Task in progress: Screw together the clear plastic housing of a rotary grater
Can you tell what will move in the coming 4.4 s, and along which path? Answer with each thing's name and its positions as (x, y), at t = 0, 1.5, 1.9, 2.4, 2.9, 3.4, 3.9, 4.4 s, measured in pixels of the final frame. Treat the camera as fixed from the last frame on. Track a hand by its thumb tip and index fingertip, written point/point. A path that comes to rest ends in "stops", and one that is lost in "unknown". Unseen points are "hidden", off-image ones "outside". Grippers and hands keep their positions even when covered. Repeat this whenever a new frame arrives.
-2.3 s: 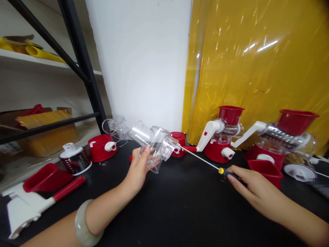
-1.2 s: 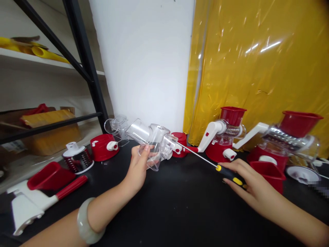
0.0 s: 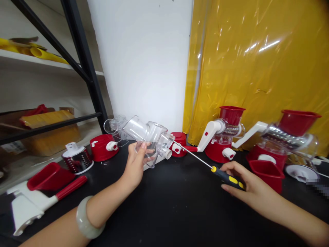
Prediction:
black and yellow screwdriver: (210, 167) (210, 167) (213, 169) (216, 168) (218, 168) stops
left hand: (146, 142)/(143, 145) (146, 143)/(144, 145) (147, 145)/(145, 147) (147, 146)/(145, 146) stops
right hand: (222, 183)/(220, 173) (224, 181)/(216, 173) (224, 180)/(216, 164) (225, 182)/(221, 169) (224, 180)/(229, 184) stops

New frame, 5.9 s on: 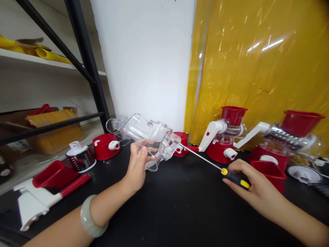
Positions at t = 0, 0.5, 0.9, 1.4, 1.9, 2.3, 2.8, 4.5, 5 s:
clear plastic grater housing: (151, 139) (151, 139) (152, 140) (152, 140) (154, 141) (157, 142) (155, 142) (160, 147) (163, 152)
left hand: (145, 147)/(146, 145) (145, 147)/(145, 145) (146, 148)/(147, 146) (147, 147)/(146, 147) (149, 148)/(148, 148) (153, 149)/(151, 150) (152, 148)/(150, 150) (154, 146)/(156, 154) (155, 149)/(162, 156)
right hand: (225, 180)/(226, 174) (224, 183)/(223, 178) (223, 180)/(232, 184) (227, 178)/(224, 170) (234, 176)/(226, 171) (230, 177)/(233, 176) (233, 177)/(225, 171) unknown

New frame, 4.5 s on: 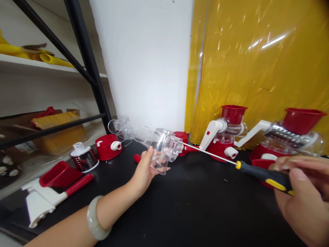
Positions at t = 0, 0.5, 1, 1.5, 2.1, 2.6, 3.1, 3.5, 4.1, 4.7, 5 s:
clear plastic grater housing: (160, 147) (163, 152) (158, 150) (157, 148) (155, 146) (154, 144) stops
black and yellow screwdriver: hidden hidden (230, 156) (229, 154) (229, 153) (229, 153) (231, 150) (232, 148) (227, 149) (227, 150) (224, 150)
left hand: (154, 145)/(157, 153) (155, 148)/(163, 155) (153, 148)/(160, 154) (152, 148)/(155, 155) (152, 146)/(153, 154) (151, 146)/(151, 153) stops

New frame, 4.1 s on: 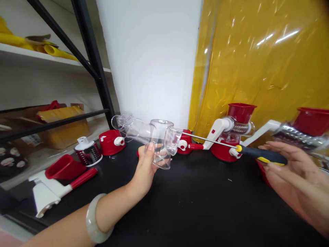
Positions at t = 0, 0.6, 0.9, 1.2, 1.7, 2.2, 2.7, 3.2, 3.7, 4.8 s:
clear plastic grater housing: (157, 139) (158, 139) (157, 139) (158, 139) (159, 140) (162, 141) (153, 134) (171, 138) (169, 144) (166, 145)
black and yellow screwdriver: (235, 148) (234, 149) (231, 149) (232, 154) (231, 154) (234, 154) (237, 157) (213, 188) (205, 191) (197, 197)
left hand: (155, 143)/(154, 147) (155, 144)/(154, 147) (155, 144)/(154, 148) (155, 144)/(154, 147) (156, 144)/(154, 148) (159, 144)/(156, 149) (152, 146)/(144, 140) (167, 149)/(159, 139) (165, 142)/(158, 149) (167, 144)/(164, 151)
right hand: (270, 158)/(270, 145) (275, 155)/(266, 145) (260, 158)/(261, 151) (279, 157)/(251, 154) (248, 165)/(245, 153) (253, 166)/(251, 160) (257, 164)/(253, 160) (234, 191)/(229, 185) (218, 183)/(209, 160) (184, 164)/(182, 144)

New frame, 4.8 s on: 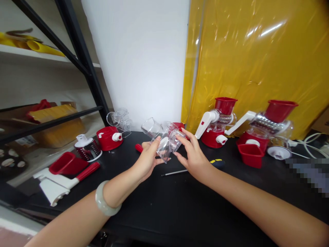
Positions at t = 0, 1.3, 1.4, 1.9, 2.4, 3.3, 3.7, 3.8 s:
clear plastic grater housing: (162, 137) (170, 131) (172, 133) (168, 135) (168, 135) (171, 138) stops
left hand: (162, 136)/(160, 142) (167, 147)/(157, 134) (166, 148)/(160, 134) (158, 148)/(158, 133) (160, 149)/(158, 134) (165, 156)/(161, 139) stops
right hand: (177, 152)/(175, 135) (193, 137)/(180, 138) (193, 138)/(178, 138) (192, 137)/(178, 140) (198, 134)/(179, 138) (200, 141)/(182, 138) (203, 137)/(181, 136) (202, 137)/(182, 136)

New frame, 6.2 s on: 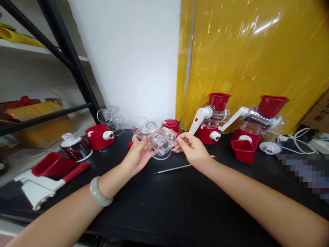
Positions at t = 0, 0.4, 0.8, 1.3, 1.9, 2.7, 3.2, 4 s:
clear plastic grater housing: (155, 138) (154, 136) (153, 134) (153, 132) (153, 131) (159, 132) (160, 133) (162, 134)
left hand: (148, 136)/(143, 128) (148, 139)/(139, 132) (155, 144)/(136, 132) (155, 145)/(135, 135) (156, 146)/(134, 134) (149, 136)/(139, 138) (147, 134)/(140, 138) (148, 133)/(142, 139)
right hand: (174, 139)/(178, 143) (177, 135)/(178, 142) (182, 129)/(178, 141) (177, 134)/(178, 143) stops

